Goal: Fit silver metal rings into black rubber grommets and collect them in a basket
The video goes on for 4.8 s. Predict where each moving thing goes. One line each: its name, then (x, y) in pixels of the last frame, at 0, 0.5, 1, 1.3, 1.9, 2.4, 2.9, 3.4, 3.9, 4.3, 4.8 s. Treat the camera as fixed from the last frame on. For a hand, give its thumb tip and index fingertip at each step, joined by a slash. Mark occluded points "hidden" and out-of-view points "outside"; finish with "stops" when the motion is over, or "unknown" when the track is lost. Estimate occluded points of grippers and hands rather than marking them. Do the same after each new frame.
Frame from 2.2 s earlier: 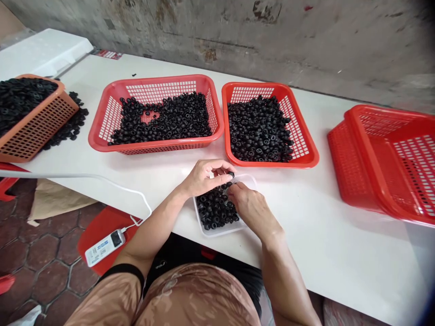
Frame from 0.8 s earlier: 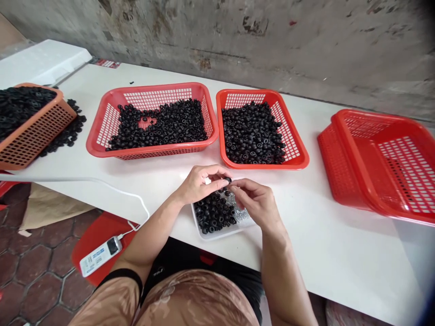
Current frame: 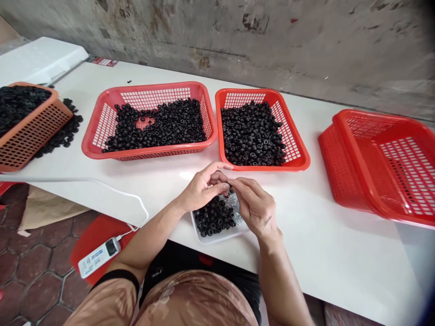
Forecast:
black rubber grommet: (228, 181) (229, 180) (227, 183) (226, 181) (224, 178) (220, 173) (222, 174) (224, 174) (222, 173) (220, 172) (229, 184)
left hand: (231, 186)/(231, 170) (230, 181)/(230, 181) (230, 182)/(232, 183) (228, 180)/(231, 181) (226, 177)/(225, 179) (223, 173)/(222, 174) (225, 177)/(224, 174) (224, 174)/(226, 160) (224, 174)/(224, 159) (220, 172)/(218, 157) (228, 187)/(227, 169)
right hand: (236, 189)/(224, 180) (225, 192)/(217, 191) (224, 194)/(223, 199) (222, 196)/(222, 197) (231, 189)/(232, 188) (225, 174)/(218, 174) (228, 173)/(217, 170) (232, 169)/(223, 167) (227, 171)/(218, 169) (214, 174)/(210, 164) (225, 188)/(225, 173)

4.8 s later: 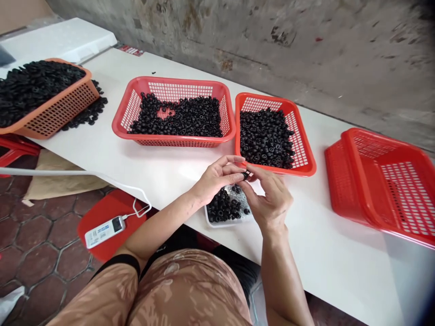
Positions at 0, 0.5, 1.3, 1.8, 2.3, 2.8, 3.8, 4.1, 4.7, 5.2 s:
black rubber grommet: (246, 175) (241, 190) (245, 197) (246, 199) (246, 205) (245, 208) (250, 204) (250, 208) (250, 211) (247, 211)
left hand: (247, 176)/(245, 162) (246, 192)/(245, 197) (250, 201)/(251, 202) (251, 201)/(250, 204) (250, 209)/(250, 207) (247, 211)/(240, 206) (257, 208)/(244, 205) (256, 211)/(251, 208) (253, 216)/(249, 219) (251, 215)/(249, 218)
right hand: (240, 178)/(243, 165) (235, 192)/(239, 183) (239, 198)/(246, 188) (240, 203)/(242, 189) (253, 208)/(244, 201) (256, 211)/(247, 206) (250, 210)/(251, 201) (246, 209)/(249, 202) (244, 213)/(248, 202) (243, 219)/(240, 209)

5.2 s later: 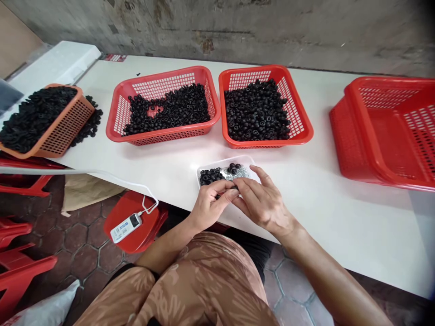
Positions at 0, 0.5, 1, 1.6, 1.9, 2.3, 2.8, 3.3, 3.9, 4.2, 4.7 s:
black rubber grommet: (235, 187) (261, 171) hidden hidden hidden hidden hidden hidden hidden hidden hidden
left hand: (238, 190)/(240, 194) (211, 171)/(215, 170) (204, 170)/(205, 166) (232, 170)/(233, 174) (230, 172)/(231, 174) (233, 167)/(236, 170) (244, 160)/(254, 164) (242, 163)/(248, 162) (243, 160)/(245, 162) (244, 161)/(246, 161) (242, 163)/(248, 151)
right hand: (232, 195)/(228, 186) (248, 175)/(250, 163) (285, 130)/(273, 131) (267, 150)/(261, 153) (252, 159)/(249, 160) (245, 174)/(241, 180) (241, 177)/(236, 183) (247, 163)/(258, 156) (245, 163)/(245, 162) (249, 161)/(248, 158) (250, 160)/(249, 160)

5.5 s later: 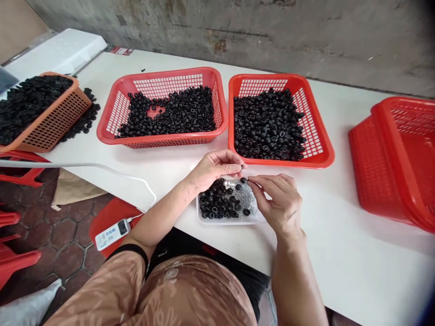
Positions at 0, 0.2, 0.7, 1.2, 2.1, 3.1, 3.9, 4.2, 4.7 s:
left hand: (245, 168)/(240, 165) (241, 168)/(241, 162) (244, 167)/(242, 164) (243, 164)/(244, 163) (248, 175)/(247, 173) (250, 175)/(249, 178) (248, 174)/(251, 164) (249, 176)/(250, 161) (248, 174)/(247, 168)
right hand: (251, 183)/(246, 180) (242, 182)/(235, 182) (230, 178)/(226, 183) (250, 172)/(254, 168) (248, 177)/(244, 169) (248, 177)/(244, 171) (253, 173)/(248, 169) stops

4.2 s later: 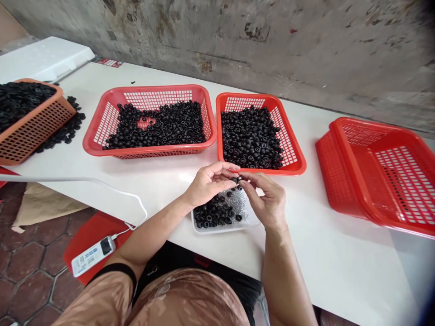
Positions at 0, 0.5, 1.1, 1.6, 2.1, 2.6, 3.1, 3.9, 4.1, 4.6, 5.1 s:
black rubber grommet: (237, 179) (236, 178) (235, 179) (239, 182) (237, 183) (237, 180) (236, 180) (241, 187) (240, 186) (240, 188) (243, 190)
left hand: (239, 185)/(239, 171) (238, 183)/(237, 178) (239, 184)/(235, 171) (243, 185)/(242, 183) (242, 185)/(241, 183) (240, 182)/(241, 183) (241, 184)/(238, 181) (245, 189)/(246, 193) (245, 189)/(241, 194) (245, 189)/(244, 193) (246, 192)/(243, 198)
right hand: (241, 181)/(237, 175) (241, 181)/(238, 176) (237, 186)/(235, 173) (234, 184)/(237, 176) (241, 184)/(235, 177) (241, 183)/(236, 177) (240, 183)/(234, 177) (229, 188)/(231, 172) (228, 188)/(232, 173) (230, 188)/(233, 175) (232, 191)/(232, 179)

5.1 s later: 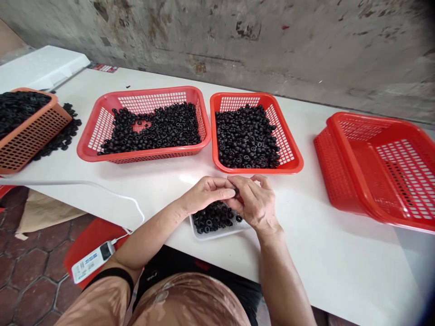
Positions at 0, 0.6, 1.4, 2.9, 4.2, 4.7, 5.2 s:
black rubber grommet: (237, 191) (233, 187) (231, 186) (231, 184) (232, 182) (232, 182) (233, 187)
left hand: (239, 193)/(237, 200) (237, 189)/(239, 195) (232, 187)/(237, 188) (237, 185)/(236, 192) (238, 188)/(238, 189) (235, 182)/(237, 189) (236, 189)/(234, 191)

